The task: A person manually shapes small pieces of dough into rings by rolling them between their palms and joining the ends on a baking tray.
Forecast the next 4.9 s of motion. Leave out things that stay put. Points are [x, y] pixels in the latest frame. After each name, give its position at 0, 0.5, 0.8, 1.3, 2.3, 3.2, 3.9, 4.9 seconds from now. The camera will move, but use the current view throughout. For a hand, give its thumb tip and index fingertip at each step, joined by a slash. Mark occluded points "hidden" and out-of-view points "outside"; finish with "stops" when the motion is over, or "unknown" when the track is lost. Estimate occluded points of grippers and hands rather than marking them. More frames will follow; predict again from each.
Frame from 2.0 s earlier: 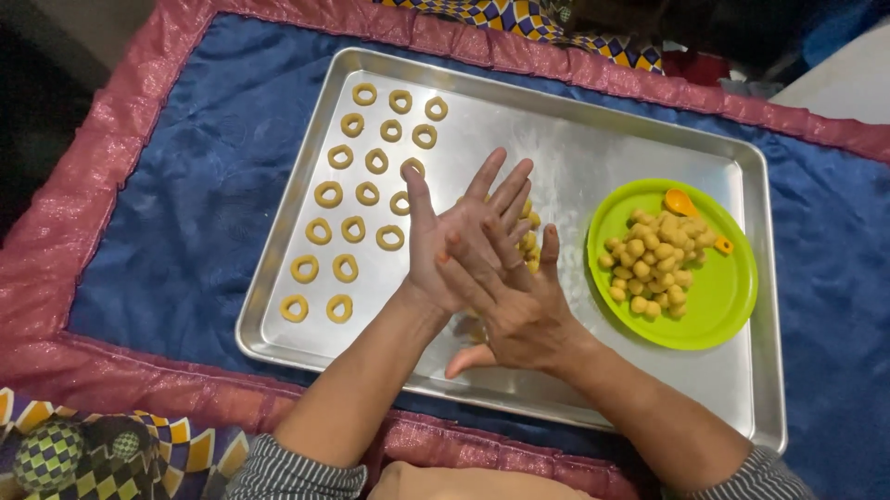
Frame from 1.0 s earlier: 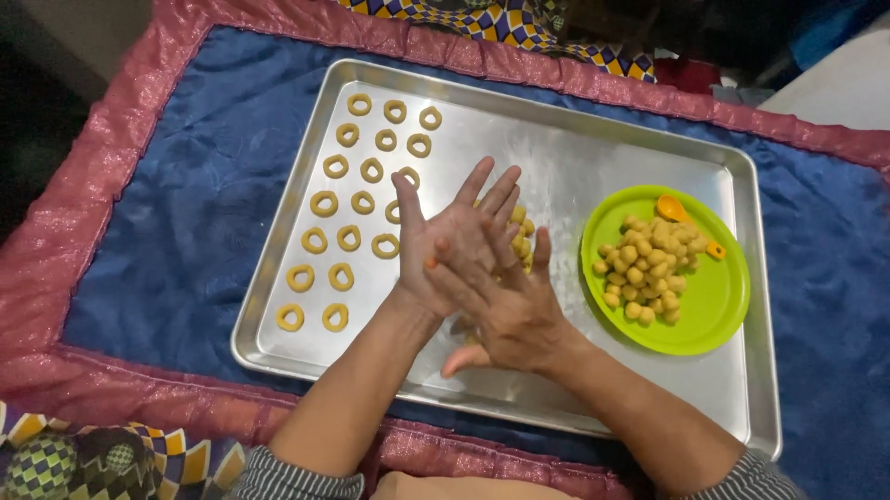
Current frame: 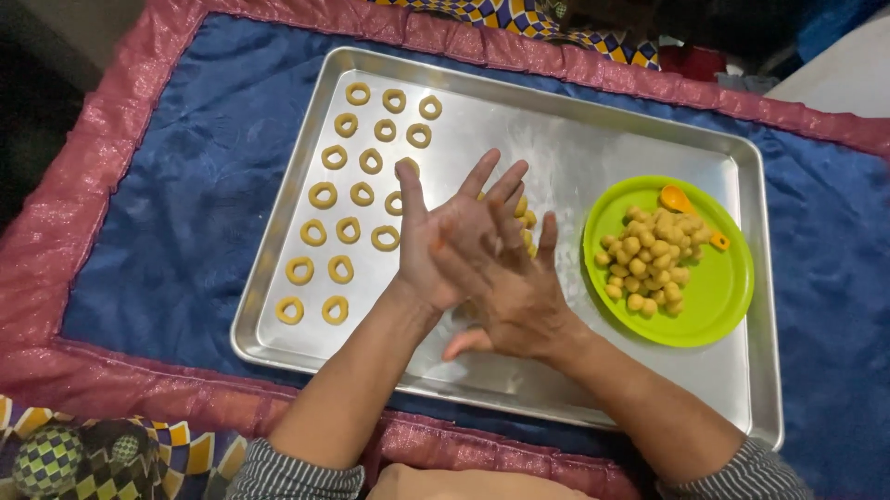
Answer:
yellow dough piece: [476, 246] [469, 243] [477, 244] [472, 241] [463, 237] [457, 237] [485, 253] [513, 218]
left hand: [397, 170]/[496, 149] [390, 169]/[495, 150] [394, 164]/[510, 144] [398, 171]/[502, 148] [398, 167]/[509, 149] [396, 172]/[504, 148] [399, 168]/[513, 146] [506, 191]/[501, 178]
right hand: [443, 366]/[430, 245] [450, 332]/[462, 206] [460, 323]/[475, 192] [441, 375]/[432, 251] [452, 348]/[461, 215] [453, 343]/[457, 219] [471, 316]/[491, 188] [519, 233]/[535, 212]

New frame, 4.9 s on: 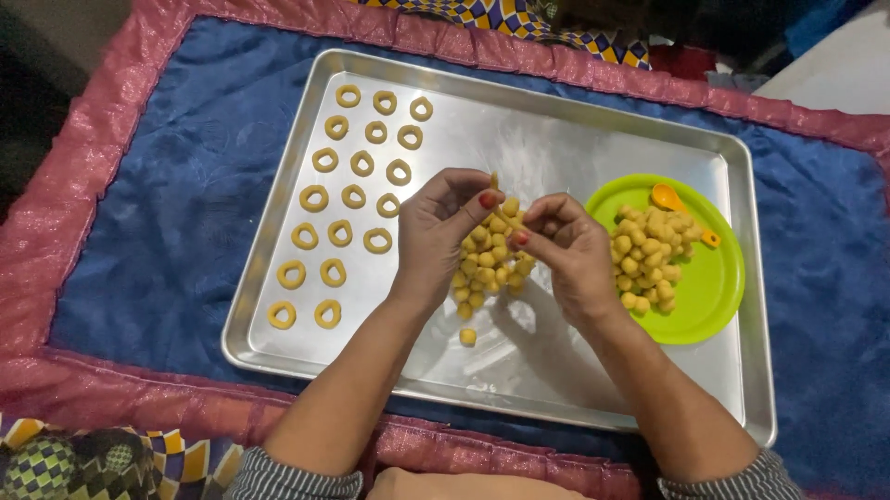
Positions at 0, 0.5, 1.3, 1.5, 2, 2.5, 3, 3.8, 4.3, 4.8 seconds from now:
yellow dough piece: [506, 219] [519, 220] [519, 222] [467, 243] [368, 283] stops
left hand: [499, 193]/[494, 179] [515, 216]/[518, 200] [522, 215]/[509, 190] [568, 268]/[570, 236] [550, 319]/[580, 315] [474, 262]/[476, 228] [454, 199]/[472, 192] [359, 192]/[466, 156] [381, 189]/[494, 169] [374, 192]/[467, 167]
right hand: [513, 234]/[528, 213] [534, 216]/[543, 187] [523, 213]/[523, 203] [488, 218]/[484, 209] [381, 267]/[375, 261] [446, 244]/[444, 249] [478, 264]/[474, 261] [433, 382]/[430, 260] [452, 321]/[479, 196] [417, 367]/[428, 242]

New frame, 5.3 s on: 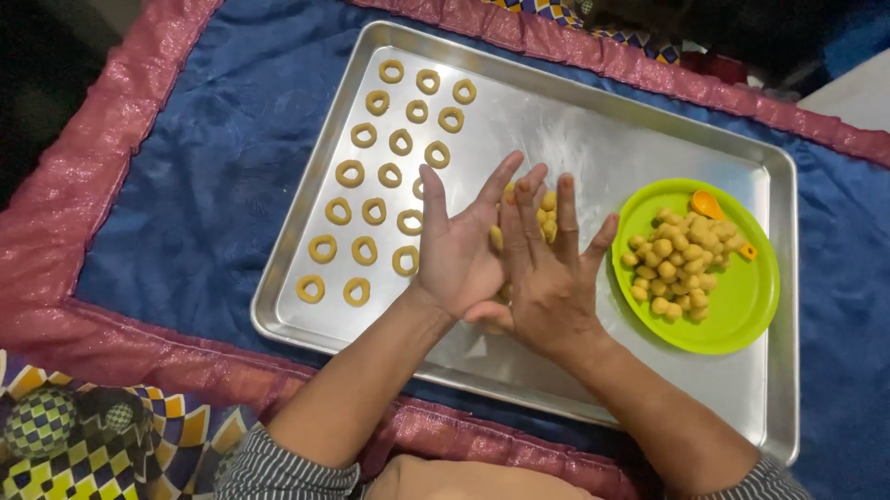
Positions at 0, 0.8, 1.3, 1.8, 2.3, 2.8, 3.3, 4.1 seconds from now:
left hand: [425, 170]/[523, 154] [426, 173]/[527, 158] [425, 170]/[521, 161] [422, 168]/[524, 159] [424, 166]/[533, 156] [426, 166]/[540, 159] [423, 166]/[525, 157] [434, 166]/[545, 165]
right hand: [466, 324]/[509, 197] [462, 345]/[494, 219] [462, 383]/[452, 259] [452, 357]/[471, 240] [471, 332]/[497, 203] [471, 347]/[491, 217] [461, 346]/[464, 225] [472, 337]/[487, 214]

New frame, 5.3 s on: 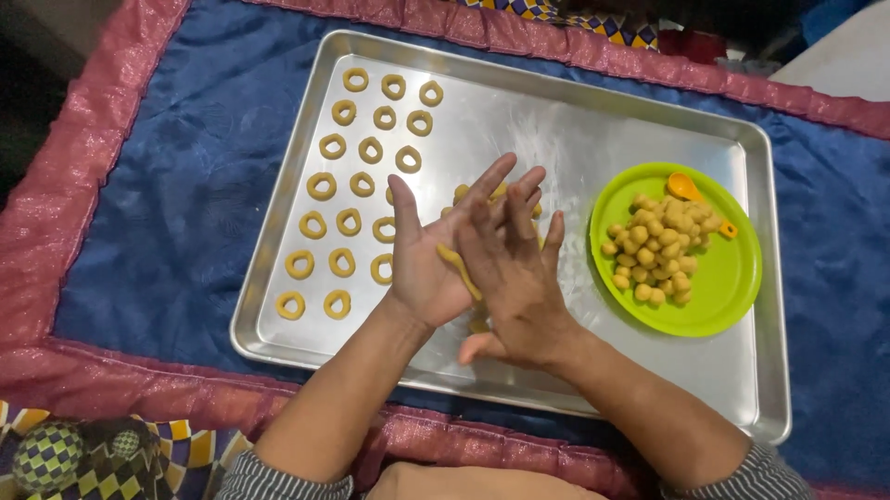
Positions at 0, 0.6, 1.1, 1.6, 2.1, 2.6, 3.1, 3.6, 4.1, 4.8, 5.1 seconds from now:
yellow dough piece: [460, 271] [442, 251] [453, 253] [465, 252] [478, 251] [489, 250] [521, 223] [523, 222] [504, 231] [378, 313] [376, 310]
left hand: [393, 175]/[512, 159] [397, 179]/[497, 163] [398, 178]/[498, 161] [390, 180]/[497, 157] [465, 192]/[539, 200] [500, 204]/[506, 202] [506, 212]/[502, 194] [508, 224]/[514, 211] [507, 224]/[514, 210] [437, 182]/[441, 173] [489, 179]/[491, 174]
right hand: [463, 359]/[459, 226] [440, 367]/[442, 233] [437, 352]/[447, 221] [435, 358]/[433, 239] [497, 253]/[503, 236] [481, 260]/[499, 218] [541, 210]/[541, 196] [529, 218]/[528, 209] [515, 226]/[516, 214] [395, 293]/[393, 309] [386, 274]/[390, 298]

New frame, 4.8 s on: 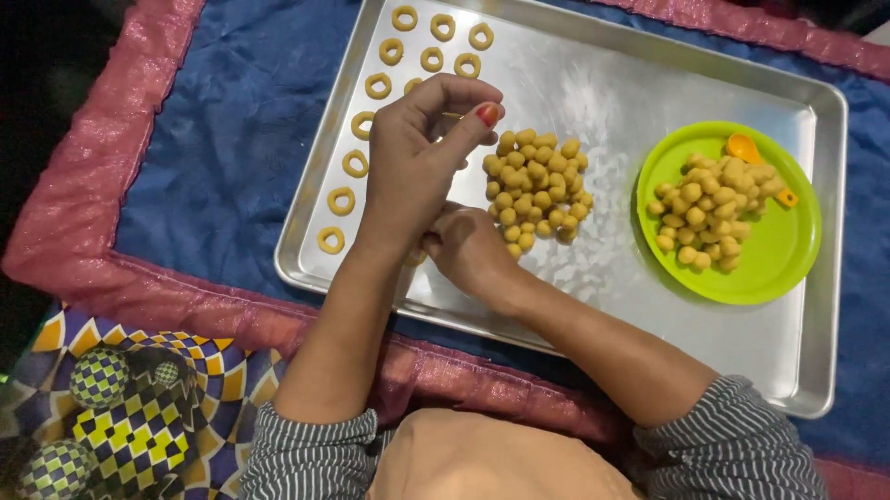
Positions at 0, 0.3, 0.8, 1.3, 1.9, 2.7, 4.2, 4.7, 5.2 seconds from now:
left hand: [494, 110]/[498, 103] [548, 112]/[549, 108] [561, 121]/[567, 113] [485, 80]/[532, 85] [421, 101]/[511, 71] [441, 93]/[538, 66] [447, 95]/[543, 82] [460, 95]/[557, 97] [448, 94]/[547, 88]
right hand: [431, 241]/[428, 257] [424, 220]/[426, 246] [509, 230]/[525, 210] [529, 187]/[537, 185] [470, 316]/[496, 185] [481, 256]/[524, 137] [469, 294]/[492, 168] [474, 307]/[489, 182] [477, 319]/[476, 193]

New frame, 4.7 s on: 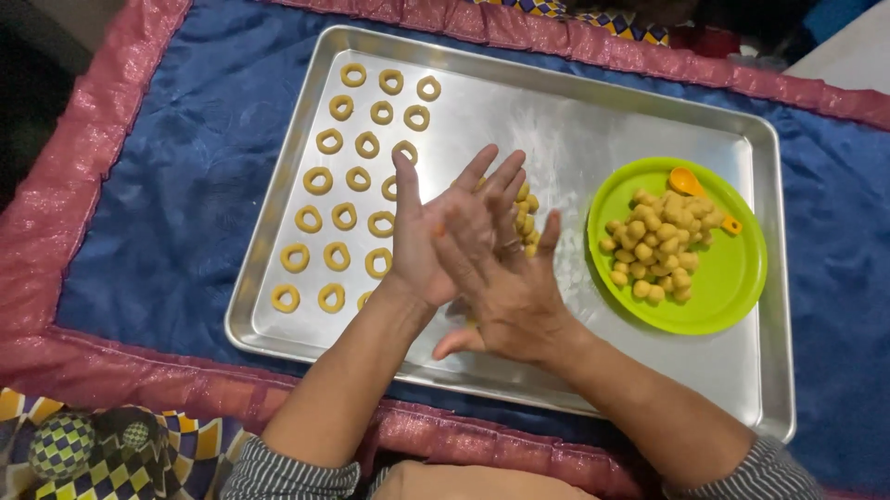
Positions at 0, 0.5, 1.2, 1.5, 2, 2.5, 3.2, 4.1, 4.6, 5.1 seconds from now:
left hand: [399, 152]/[496, 147] [388, 151]/[484, 140] [384, 151]/[487, 139] [381, 151]/[480, 137] [384, 153]/[489, 133] [393, 152]/[506, 136] [393, 146]/[508, 141] [383, 149]/[490, 132] stops
right hand: [428, 358]/[435, 233] [432, 371]/[423, 244] [429, 366]/[419, 247] [427, 360]/[421, 241] [433, 341]/[435, 220] [457, 324]/[467, 191] [459, 307]/[475, 175] [429, 365]/[415, 244] [440, 325]/[454, 198] [433, 335]/[433, 212]

